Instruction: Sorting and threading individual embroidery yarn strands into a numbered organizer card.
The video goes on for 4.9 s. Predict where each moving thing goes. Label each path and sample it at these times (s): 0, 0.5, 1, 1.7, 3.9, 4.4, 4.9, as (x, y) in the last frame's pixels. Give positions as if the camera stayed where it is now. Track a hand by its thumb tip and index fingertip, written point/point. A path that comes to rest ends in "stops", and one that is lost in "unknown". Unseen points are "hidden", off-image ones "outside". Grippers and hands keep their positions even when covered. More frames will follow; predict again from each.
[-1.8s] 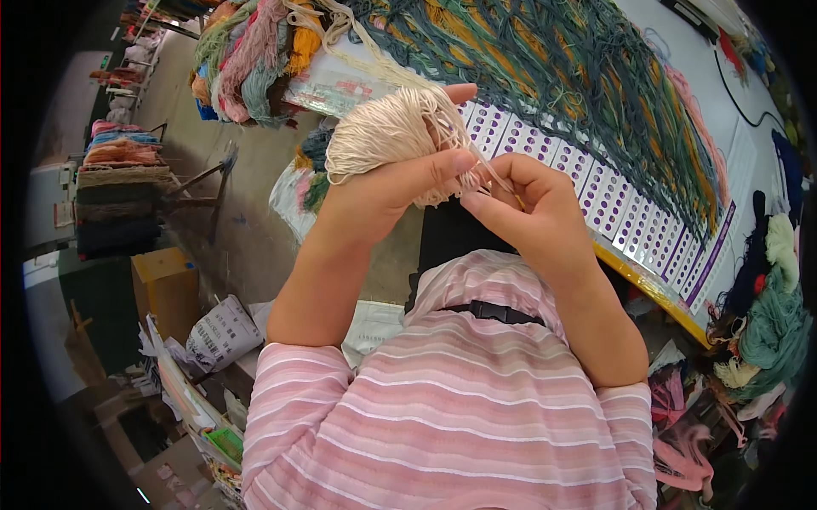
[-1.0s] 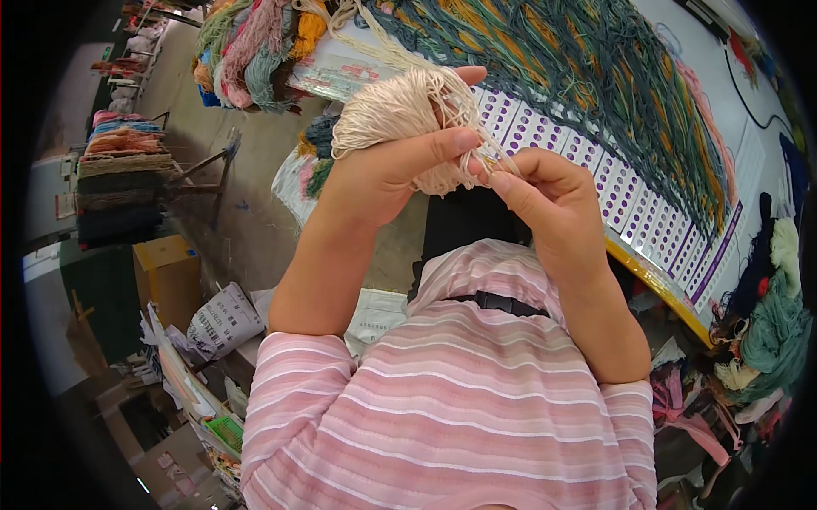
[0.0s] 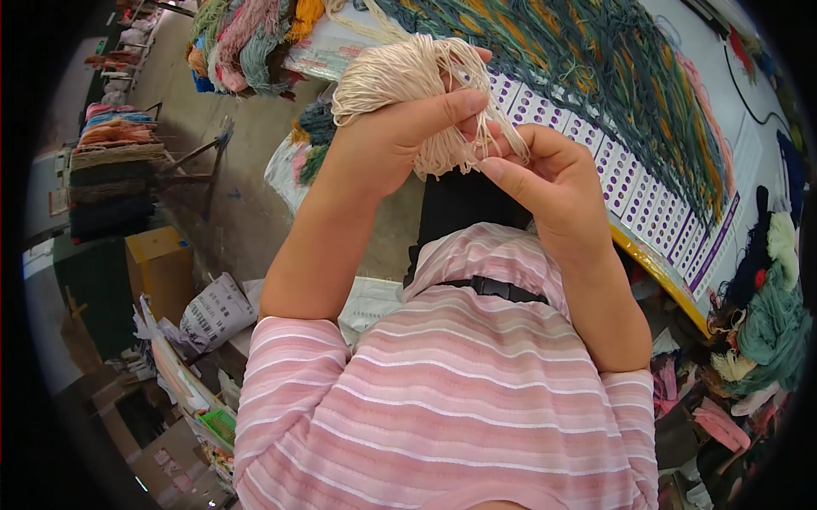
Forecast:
large cream yarn bundle: (411, 87) (419, 82) (450, 74) (444, 93) hidden hidden (348, 101)
small bunch of cream yarn strands: hidden hidden hidden hidden hidden (771, 155) (678, 51)
left hand: (482, 97)/(487, 59) (496, 98)/(494, 55) (537, 101)/(533, 56) (514, 171)/(503, 32) unknown
right hand: (489, 169)/(490, 161) (493, 163)/(500, 159) (509, 160)/(516, 151) (532, 183)/(527, 171) unknown

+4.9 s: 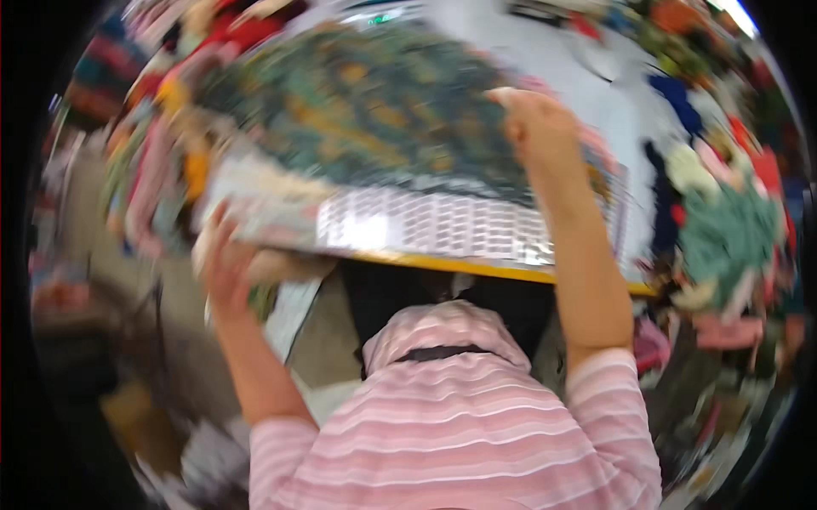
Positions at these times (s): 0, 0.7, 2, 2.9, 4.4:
large cream yarn bundle: (249, 264) (304, 210) (299, 190) (192, 186) (271, 253)
small bunch of cream yarn strands: (500, 96) (361, 190) (360, 189) (295, 186) hidden
left hand: (230, 236)/(227, 210) (353, 202)/(359, 205) (337, 190)/(341, 183) (184, 128)/(205, 124) (309, 246)/(327, 206)
right hand: (504, 97)/(488, 102) (366, 191)/(369, 196) (373, 189)/(375, 180) (367, 200)/(368, 190) (357, 249)/(343, 252)

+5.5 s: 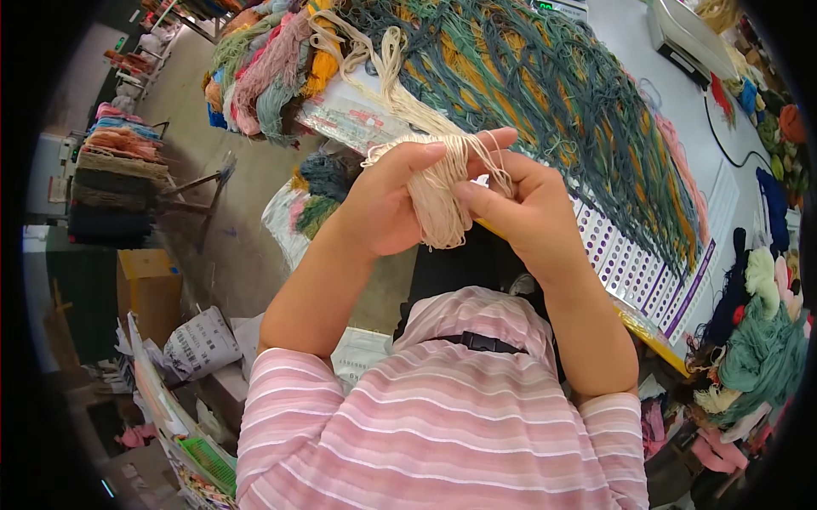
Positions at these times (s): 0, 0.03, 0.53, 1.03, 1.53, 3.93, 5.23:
large cream yarn bundle: (438, 185) (437, 186) (412, 156) (411, 158) (426, 184) (278, 175) (447, 145)
small bunch of cream yarn strands: hidden hidden hidden hidden hidden (636, 323) (571, 194)
left hand: (437, 135)/(504, 141) (438, 136)/(504, 142) (459, 167)/(487, 145) (463, 164)/(494, 146) (436, 129)/(493, 142) (239, 125)/(259, 99) (489, 152)/(487, 158)
right hand: (472, 189)/(466, 175) (469, 190)/(463, 177) (483, 187)/(472, 201) (494, 190)/(471, 194) (491, 190)/(480, 176) (787, 309)/(784, 280) (505, 183)/(506, 168)

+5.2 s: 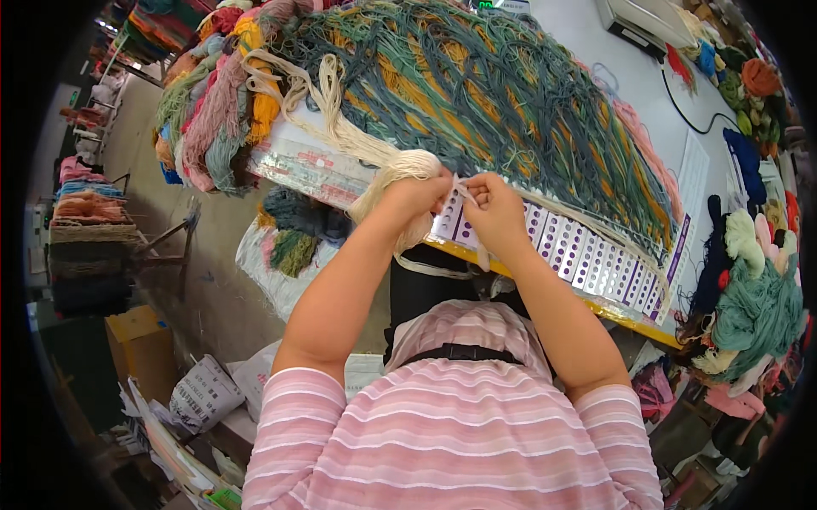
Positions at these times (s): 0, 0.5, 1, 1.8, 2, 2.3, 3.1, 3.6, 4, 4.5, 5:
large cream yarn bundle: (402, 172) (371, 172) (377, 160) (127, 206) (119, 299) (257, 297) (357, 254) (366, 243) (369, 243) stops
small bunch of cream yarn strands: (536, 201) (450, 179) (448, 180) (395, 147) (381, 148) (381, 148) hidden hidden hidden hidden hidden
left hand: (446, 172)/(445, 178) (377, 126)/(389, 130) (417, 149)/(408, 155) (74, 187)/(80, 179) (52, 316)/(50, 305) (208, 271)/(220, 255) (393, 270)/(405, 216) (414, 260)/(412, 203) (418, 258)/(418, 203) (420, 271)/(423, 209) (419, 272)/(426, 213)
right hand: (468, 201)/(466, 185) (476, 190)/(478, 185) (476, 198)/(477, 180) (474, 190)/(475, 168) (465, 191)/(465, 172) (476, 164)/(482, 135) (423, 278)/(409, 278) (439, 276)/(417, 275) (436, 277)/(424, 273) (441, 279)/(436, 273) (444, 279)/(439, 277)

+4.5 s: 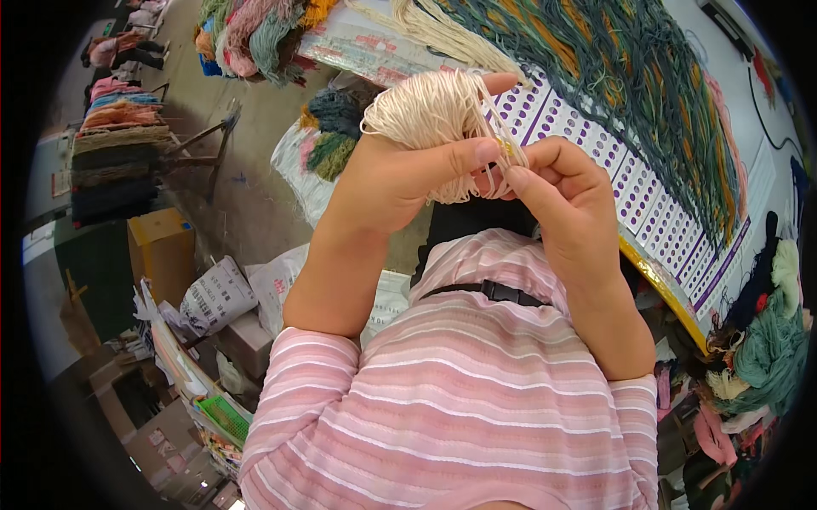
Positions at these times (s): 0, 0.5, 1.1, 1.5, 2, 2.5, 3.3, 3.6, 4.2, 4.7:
large cream yarn bundle: (428, 115) (427, 116) (421, 119) (426, 122) (434, 114) (442, 127) (435, 125) (427, 130) (443, 111) (447, 105)
left hand: (492, 148)/(503, 85) (490, 149)/(505, 92) (475, 147)/(494, 84) (469, 164)/(500, 99) (484, 162)/(515, 98) (493, 152)/(513, 92) (455, 123)/(478, 71) (459, 141)/(488, 73) (484, 128)/(507, 72) (512, 137)/(509, 59)

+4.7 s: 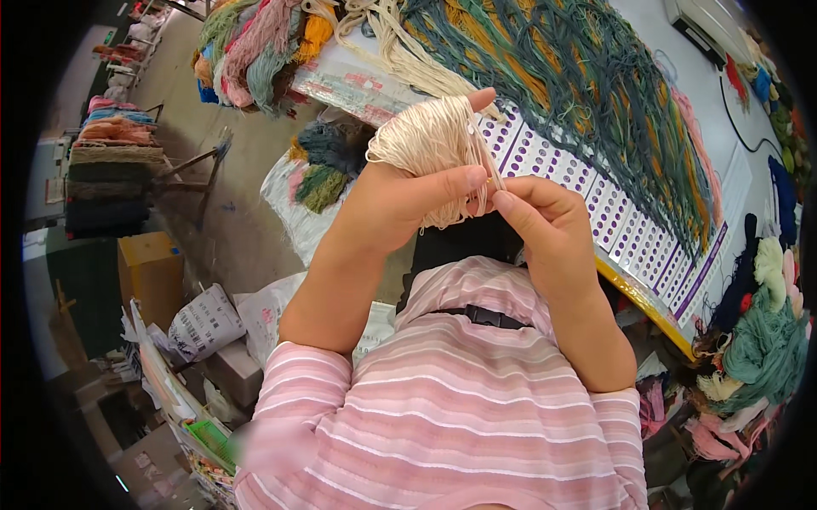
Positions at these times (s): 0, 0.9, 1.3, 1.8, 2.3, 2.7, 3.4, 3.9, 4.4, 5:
large cream yarn bundle: (428, 143) (428, 146) (430, 145) (430, 147) (438, 173) (439, 174) (430, 165) (420, 139) (414, 131) (328, 183)
left hand: (483, 170)/(482, 100) (488, 177)/(487, 114) (492, 179)/(493, 114) (487, 182)/(495, 118) (417, 101)/(491, 112) (422, 108)/(498, 119) (392, 94)/(495, 113) (453, 150)/(487, 103) (447, 146)/(480, 96) (176, 155)/(175, 163)
right hand: (498, 199)/(482, 194) (502, 202)/(499, 199) (501, 204)/(502, 198) (516, 190)/(508, 186) (487, 191)/(483, 169) (477, 190)/(479, 181) (475, 197)/(479, 186) (498, 191)/(480, 189) (492, 180)/(489, 176) (775, 327)/(778, 311)

